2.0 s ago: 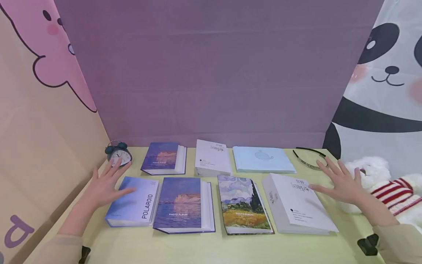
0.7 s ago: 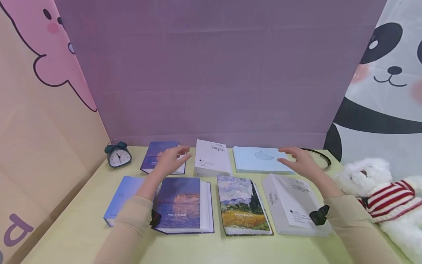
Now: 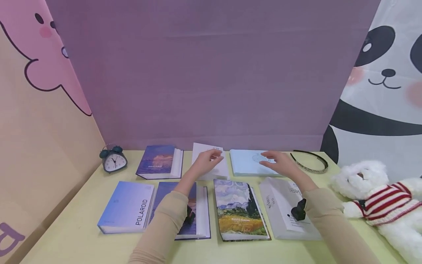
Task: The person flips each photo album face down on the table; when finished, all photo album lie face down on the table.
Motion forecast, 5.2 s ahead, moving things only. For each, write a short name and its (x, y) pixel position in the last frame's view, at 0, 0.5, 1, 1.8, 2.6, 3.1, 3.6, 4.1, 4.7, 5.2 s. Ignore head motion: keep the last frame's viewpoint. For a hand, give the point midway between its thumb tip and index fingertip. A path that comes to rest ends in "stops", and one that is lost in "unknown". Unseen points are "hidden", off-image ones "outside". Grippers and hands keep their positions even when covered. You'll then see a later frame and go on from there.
light blue photo album: (258, 162) (258, 162) (258, 162) (260, 160) (257, 160) (256, 158) (255, 158) (260, 154) (257, 146) (257, 144)
left hand: (230, 154) (240, 159) (243, 161) (242, 161) (239, 157) (242, 152) (241, 150) (250, 153) (255, 158) (256, 160)
right hand: (267, 158) (261, 160) (254, 161) (252, 167) (253, 166) (251, 164) (253, 147) (259, 139) (267, 131) (280, 128)

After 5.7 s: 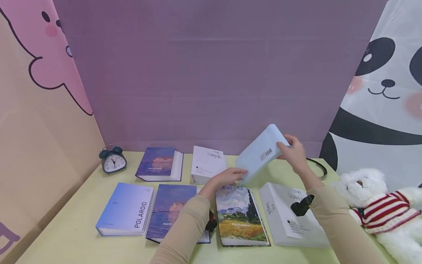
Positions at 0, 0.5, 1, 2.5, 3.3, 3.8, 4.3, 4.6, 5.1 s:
light blue photo album: (261, 153) (264, 160) (262, 165) (260, 168) stops
left hand: (253, 171) (252, 173) (251, 173) (252, 174) (247, 160) (230, 152) (212, 151) (205, 156) (203, 163)
right hand: (286, 138) (291, 148) (295, 158) (289, 173) (279, 157) (253, 149) (230, 156) (221, 160) (215, 170)

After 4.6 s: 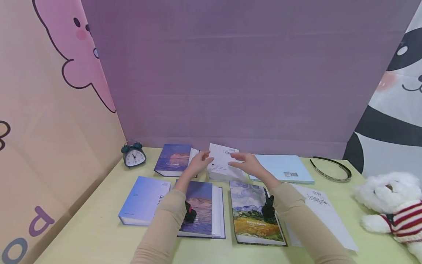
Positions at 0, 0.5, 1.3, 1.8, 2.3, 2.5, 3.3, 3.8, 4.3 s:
small white photo album: (225, 161) (224, 161) (225, 160) (225, 158) (223, 156) (222, 155) (217, 153) stops
left hand: (221, 154) (218, 161) (220, 162) (218, 157) (217, 153) (215, 153) (213, 152) (213, 151) (217, 149)
right hand: (237, 158) (231, 168) (233, 170) (232, 165) (226, 159) (226, 157) (224, 153) (220, 150) (226, 151)

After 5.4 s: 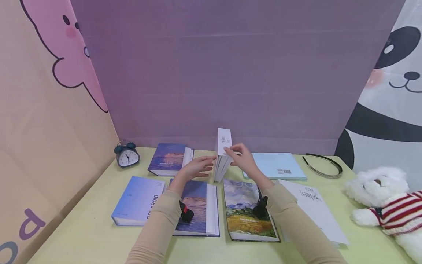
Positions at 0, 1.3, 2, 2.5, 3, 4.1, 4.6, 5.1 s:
small white photo album: (223, 154) (216, 160) stops
left hand: (222, 158) (216, 168) (216, 167) (217, 166) (213, 159) (182, 151) (167, 154) (163, 159)
right hand: (235, 149) (236, 161) (236, 164) (236, 164) (234, 156) (195, 152) (189, 161) (187, 165)

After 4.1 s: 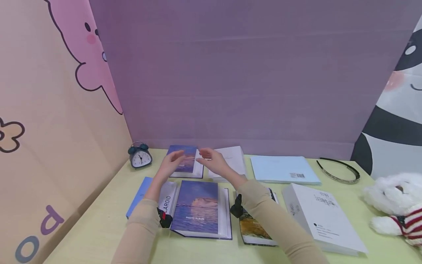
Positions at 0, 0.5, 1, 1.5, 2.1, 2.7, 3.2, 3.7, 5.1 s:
small purple seascape photo album: (185, 161) (185, 161) (183, 160) (183, 160) (183, 157) (180, 155) stops
left hand: (193, 153) (179, 156) (175, 161) (173, 164) (173, 160) (171, 153) (172, 150) (175, 148) (180, 154)
right hand: (206, 154) (201, 163) (198, 167) (198, 170) (199, 170) (195, 168) (189, 166) (188, 161) (192, 149)

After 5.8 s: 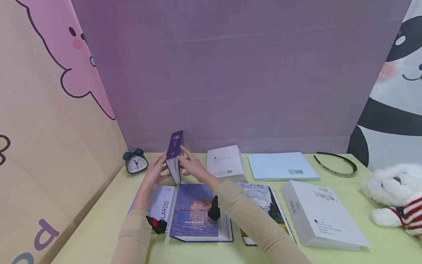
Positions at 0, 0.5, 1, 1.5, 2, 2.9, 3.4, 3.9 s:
small purple seascape photo album: (175, 156) (177, 157) (182, 160) (183, 162) (182, 163) (181, 165) stops
right hand: (189, 150) (191, 150) (199, 156) (199, 166) (200, 165) (199, 172) stops

